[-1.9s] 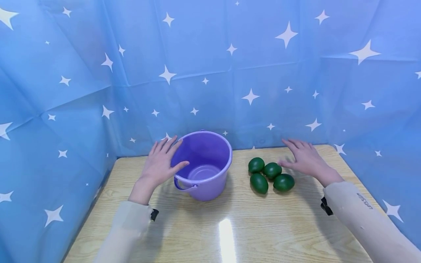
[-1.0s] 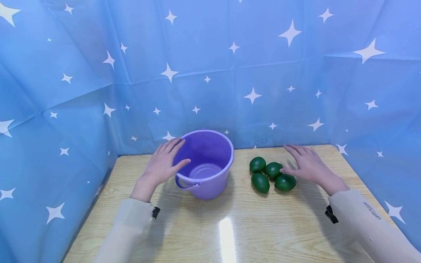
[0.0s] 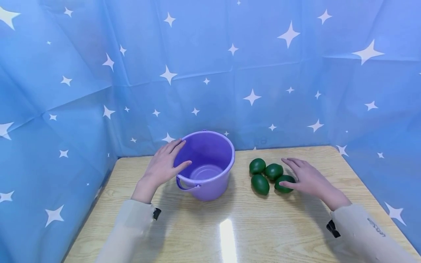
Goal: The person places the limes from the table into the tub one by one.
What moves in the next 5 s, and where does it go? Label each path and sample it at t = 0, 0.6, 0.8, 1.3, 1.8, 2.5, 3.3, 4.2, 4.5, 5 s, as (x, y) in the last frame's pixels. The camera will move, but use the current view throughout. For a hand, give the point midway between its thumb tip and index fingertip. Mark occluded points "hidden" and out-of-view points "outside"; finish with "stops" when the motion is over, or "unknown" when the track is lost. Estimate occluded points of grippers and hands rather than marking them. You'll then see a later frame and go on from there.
dark green lime: (285, 184) (285, 184) (285, 184) (285, 184) (285, 184) (285, 184) (285, 184) (286, 184) (286, 182) (287, 174)
right hand: (286, 171) (286, 176) (286, 178) (286, 180) (288, 182) (289, 183) (288, 184) (288, 183) (290, 181) (291, 174)

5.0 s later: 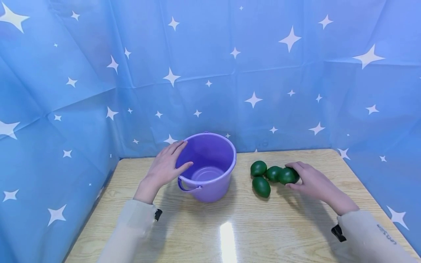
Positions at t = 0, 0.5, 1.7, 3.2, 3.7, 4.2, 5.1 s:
dark green lime: (288, 176) (282, 165) (245, 143) (223, 150) (210, 176) stops
right hand: (292, 176) (285, 166) (251, 143) (227, 150) (229, 149) (232, 149) (238, 150)

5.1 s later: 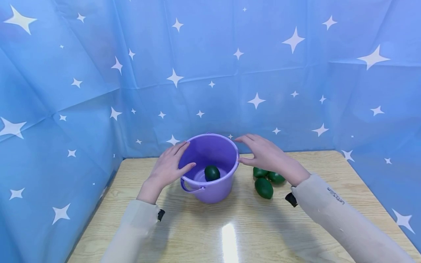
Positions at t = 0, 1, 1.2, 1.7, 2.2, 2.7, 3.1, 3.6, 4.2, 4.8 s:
right hand: (241, 151) (252, 157) (254, 158) (258, 161) (261, 164) (263, 169) (264, 173) (266, 176) (267, 179) (266, 182)

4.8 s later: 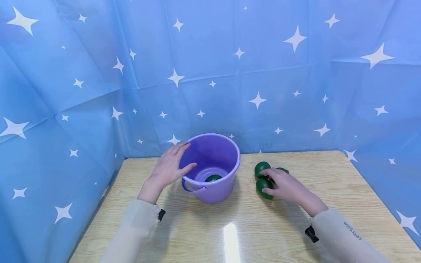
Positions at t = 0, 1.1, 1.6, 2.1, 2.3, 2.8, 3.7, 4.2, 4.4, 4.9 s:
dark green lime: (265, 188) (265, 188) (265, 187) (265, 187) (265, 187) (265, 186) (265, 181) (264, 175) (263, 174) (261, 167)
right hand: (267, 182) (266, 187) (266, 187) (266, 187) (266, 186) (267, 185) (266, 180) (265, 176) (264, 174) (263, 167)

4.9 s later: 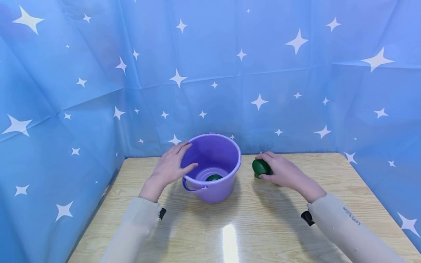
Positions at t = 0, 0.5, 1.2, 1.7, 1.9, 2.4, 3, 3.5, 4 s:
dark green lime: (262, 168) (260, 161) (259, 155) (257, 151) (255, 151) (251, 147) (245, 148) (239, 149) (233, 150)
right hand: (263, 168) (261, 161) (261, 155) (258, 151) (257, 150) (252, 148) (246, 147) (239, 149) (234, 150)

